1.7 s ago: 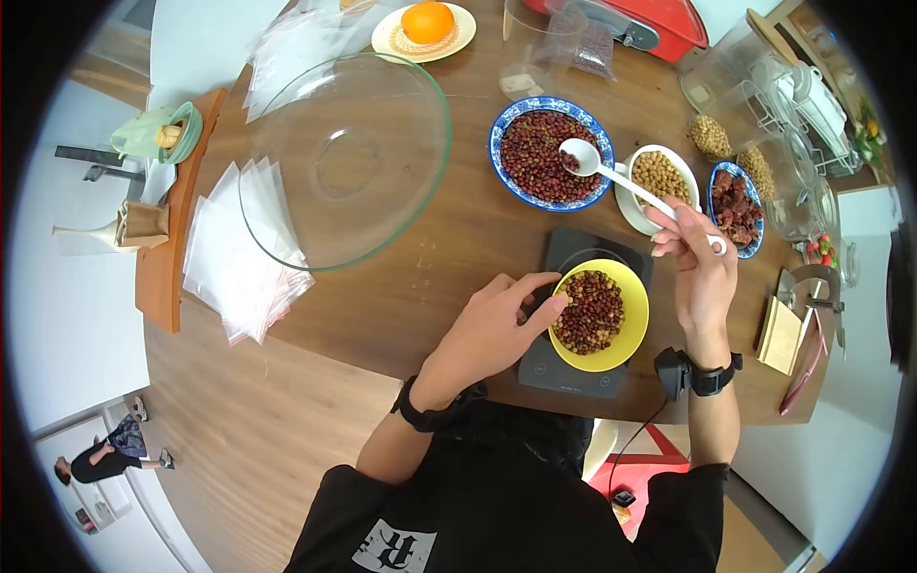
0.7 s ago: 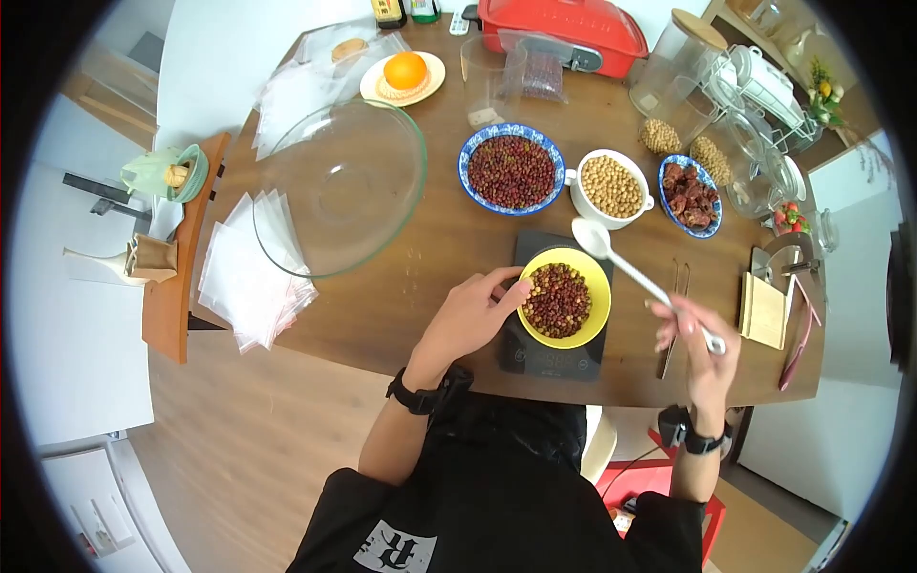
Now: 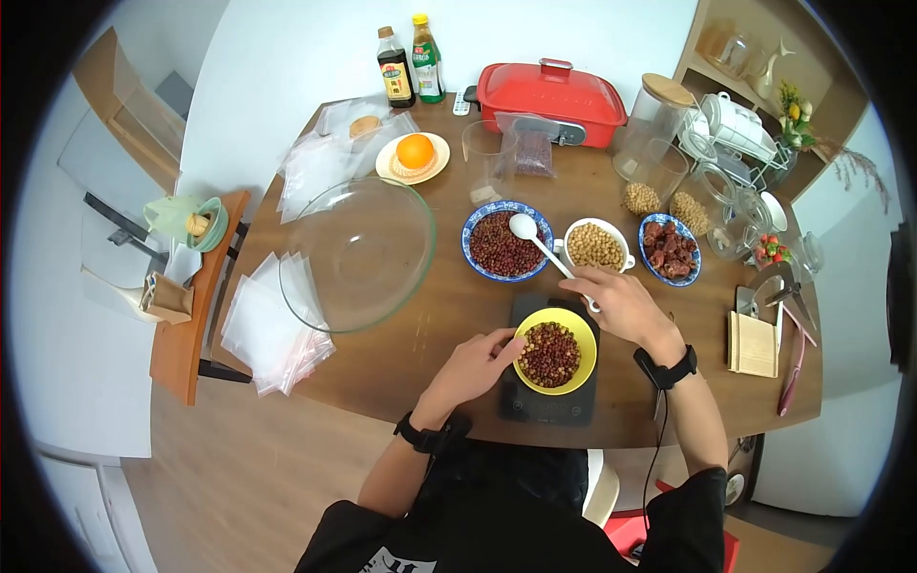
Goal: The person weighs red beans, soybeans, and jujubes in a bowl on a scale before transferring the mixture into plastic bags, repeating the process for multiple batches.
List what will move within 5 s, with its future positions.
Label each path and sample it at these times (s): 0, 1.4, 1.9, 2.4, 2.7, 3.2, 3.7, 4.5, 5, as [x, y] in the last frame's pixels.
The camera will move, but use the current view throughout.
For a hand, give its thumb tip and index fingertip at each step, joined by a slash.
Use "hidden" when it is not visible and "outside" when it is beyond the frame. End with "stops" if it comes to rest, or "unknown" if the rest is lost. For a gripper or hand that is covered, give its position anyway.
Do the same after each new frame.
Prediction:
metal tongs: hidden [712, 296] [706, 293] [664, 336] [711, 277] [712, 279] [628, 354] [717, 281] [602, 370]
dried red jujube: hidden hidden hidden hidden hidden [689, 250] [528, 371] stops
dried red jujube: hidden hidden hidden hidden hidden hidden hidden [692, 259] [545, 378]
right hand: [594, 306]/[568, 283] [724, 312]/[731, 306] [724, 323]/[727, 318] [692, 356]/[695, 351] [731, 304]/[741, 300] [726, 302]/[735, 299] [655, 374]/[661, 363] [733, 300]/[740, 297] [641, 387]/[641, 380]

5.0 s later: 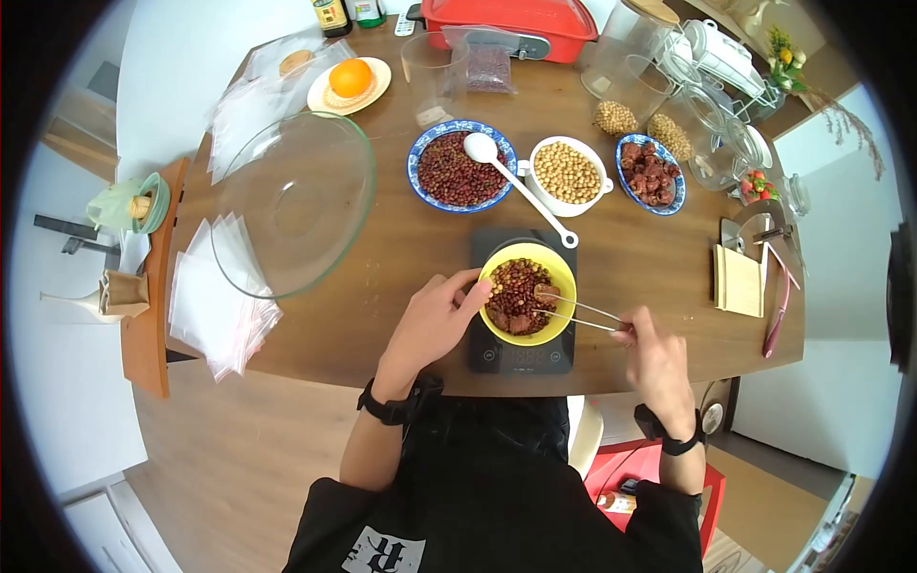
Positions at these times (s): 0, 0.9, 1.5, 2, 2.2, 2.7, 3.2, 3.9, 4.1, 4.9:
yellow bowl: [527, 294] [491, 301] [514, 281] [521, 274] stops
metal tongs: [585, 314] [634, 294] [622, 282] [617, 278] [613, 279] [627, 284] stops
clear plastic zip bag: hidden hidden hidden [191, 320] [198, 311] [128, 349] [375, 245] [413, 214] [414, 209] [397, 231]
dried red jujube: [546, 292] [513, 299] [524, 275] stops
dried red jujube: [519, 324] [501, 332] [522, 312] hidden hidden hidden hidden hidden hidden hidden
left hand: [485, 287]/[474, 273] [452, 323]/[452, 307] [481, 303]/[478, 291] [236, 350]/[213, 339] [244, 344]/[218, 333] [155, 380]/[157, 373] [448, 323]/[434, 278] [460, 322]/[459, 283] [466, 328]/[465, 280] [458, 335]/[454, 295]
right hand: [629, 333]/[631, 325] [650, 333]/[656, 331] [642, 306]/[650, 300] [640, 309]/[658, 284] [637, 313]/[656, 289] [605, 269]/[616, 244] [446, 300]/[455, 297] [472, 305]/[469, 300] [475, 307]/[472, 301] [462, 319]/[459, 311]

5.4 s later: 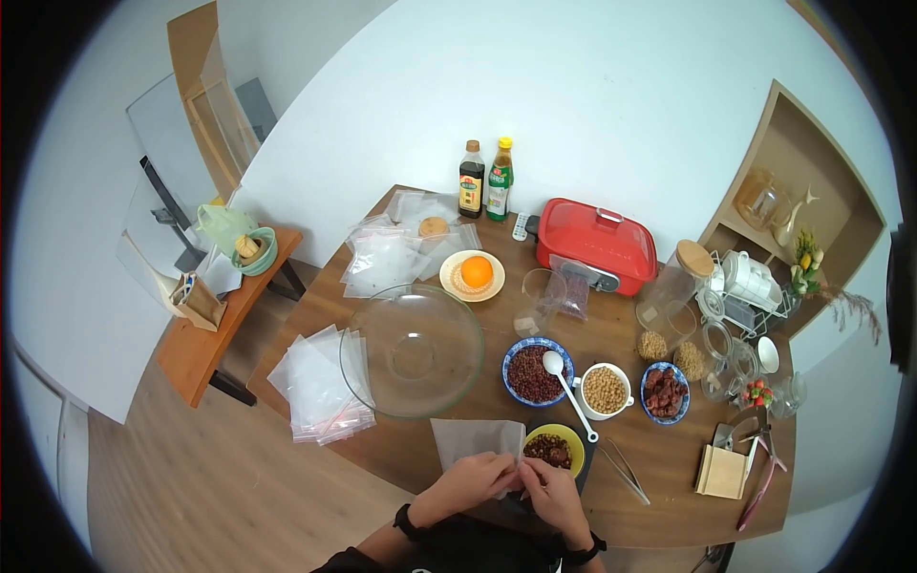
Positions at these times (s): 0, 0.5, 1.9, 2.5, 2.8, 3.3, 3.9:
clear plastic zip bag: [479, 447] [491, 428] [502, 429] [503, 437] [505, 439] [520, 438] [500, 466]
left hand: [515, 477]/[505, 472] [522, 487]/[509, 477] [518, 475]/[517, 474] [510, 468]/[501, 473] [491, 465]/[482, 471] [505, 496]/[508, 465] [503, 494]/[515, 450]
right hand: [521, 468]/[517, 465] [525, 473]/[526, 473] [529, 478]/[528, 467] [529, 477]/[538, 475] [529, 471]/[540, 464] [510, 485]/[533, 454] [569, 467]/[567, 465]

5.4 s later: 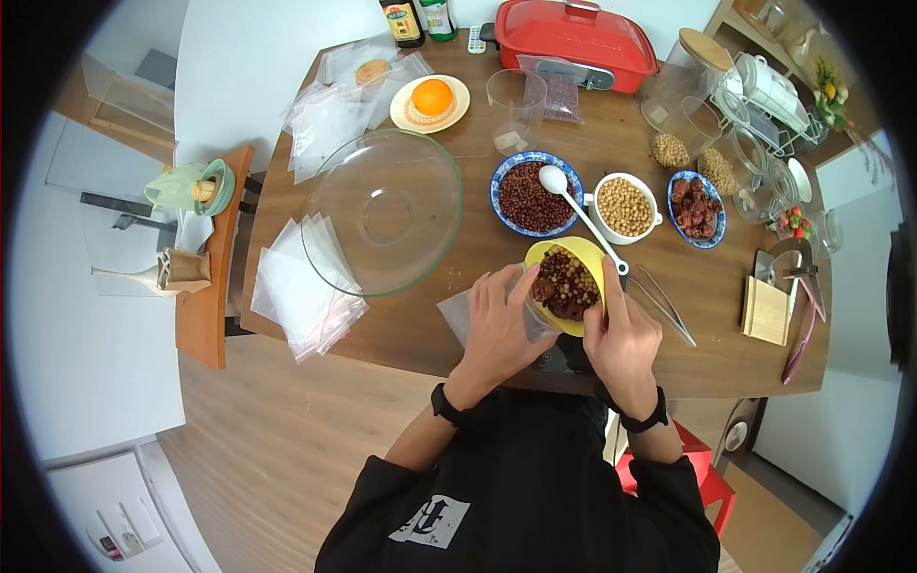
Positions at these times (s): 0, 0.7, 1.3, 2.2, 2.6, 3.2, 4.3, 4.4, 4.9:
yellow bowl: [567, 285] [570, 282] [570, 278] [564, 278] [559, 280] [587, 301] stops
clear plastic zip bag: [494, 318] [499, 315] [504, 315] [504, 316] [502, 317] [471, 313] [475, 350] [479, 349] [486, 352]
left hand: [550, 330]/[532, 266] [562, 326]/[535, 266] [564, 323]/[533, 266] [565, 320]/[523, 266] [563, 320]/[518, 264] [505, 320]/[424, 308] [440, 330]/[428, 329] [443, 329]/[434, 333] [466, 343]/[462, 343]
right hand: [599, 304]/[609, 252] [600, 303]/[613, 252] [598, 305]/[605, 257] [601, 302]/[609, 260] [596, 302]/[603, 263] [620, 308]/[617, 284] [512, 362]/[526, 358] [519, 361]/[528, 360] [510, 369]/[518, 364]

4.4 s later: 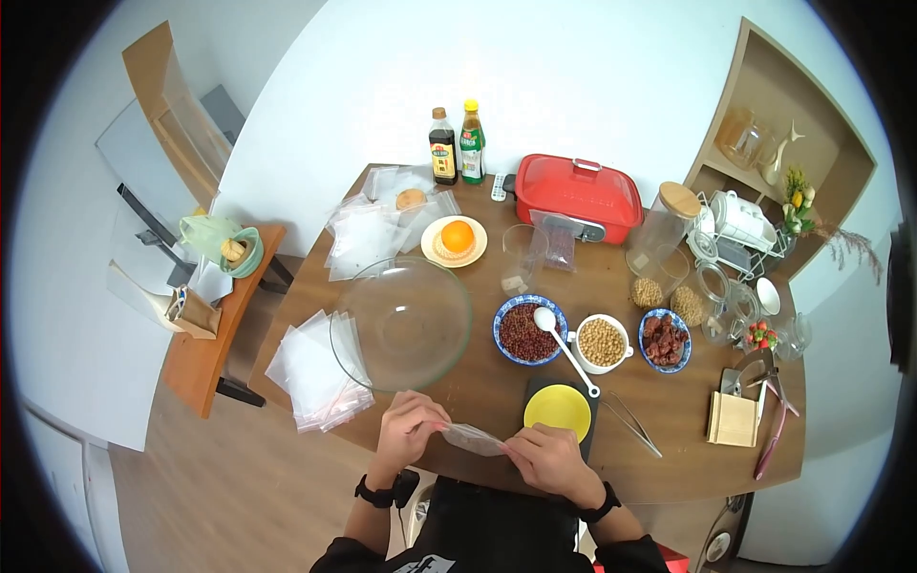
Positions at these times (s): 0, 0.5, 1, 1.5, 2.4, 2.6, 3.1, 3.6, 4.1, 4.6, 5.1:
clear plastic zip bag: [473, 438] [478, 440] [477, 449] [472, 454] [412, 418] [390, 360] [404, 300] [420, 323] [430, 331] [423, 324] [423, 324]
left hand: [445, 420]/[439, 422] [463, 433]/[461, 431] [456, 434]/[451, 433] [469, 438]/[467, 437] [348, 395]/[351, 399] [341, 322]/[338, 331] [388, 321]/[378, 314] [396, 323]/[406, 290] [428, 328]/[441, 289] [507, 420]/[505, 393] [534, 428]/[524, 401]
right hand: [503, 450]/[511, 450] [495, 456]/[502, 452] [495, 456]/[503, 453] [483, 450]/[493, 448] [544, 472]/[565, 479] [557, 461]/[580, 473] [582, 455]/[597, 463] [629, 422]/[636, 428] [605, 396]/[614, 396] [615, 392]/[616, 389] [643, 431]/[652, 426]

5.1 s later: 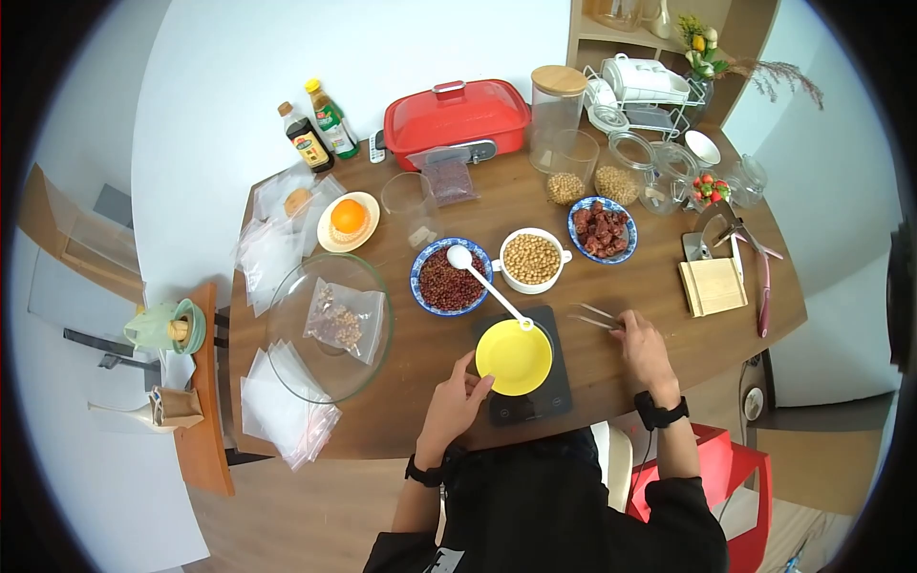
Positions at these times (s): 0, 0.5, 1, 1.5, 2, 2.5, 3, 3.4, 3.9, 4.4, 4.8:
white long-handled spoon: [489, 286] [489, 286] [489, 286] [489, 286] [489, 286] [489, 286] [489, 286] [489, 286] [489, 286] [483, 284] [494, 266]
metal tongs: [600, 318] [650, 255] [632, 274] [616, 272] [621, 255] [630, 266] [620, 277] [550, 343] [584, 324] hidden hidden
dried red jujube: hidden hidden [594, 269] [503, 355] stops
dried red jujube: hidden hidden hidden hidden [604, 248] [604, 248] [595, 262] [505, 389] stops
right hand: [616, 333]/[623, 325] [670, 264]/[672, 256] [664, 282]/[670, 282] [636, 283]/[645, 280] [636, 271]/[647, 268] [641, 281]/[654, 280] [644, 297]/[653, 298] [585, 357]/[592, 352] [610, 333]/[616, 326] [516, 308]/[523, 291] [534, 288]/[525, 277]

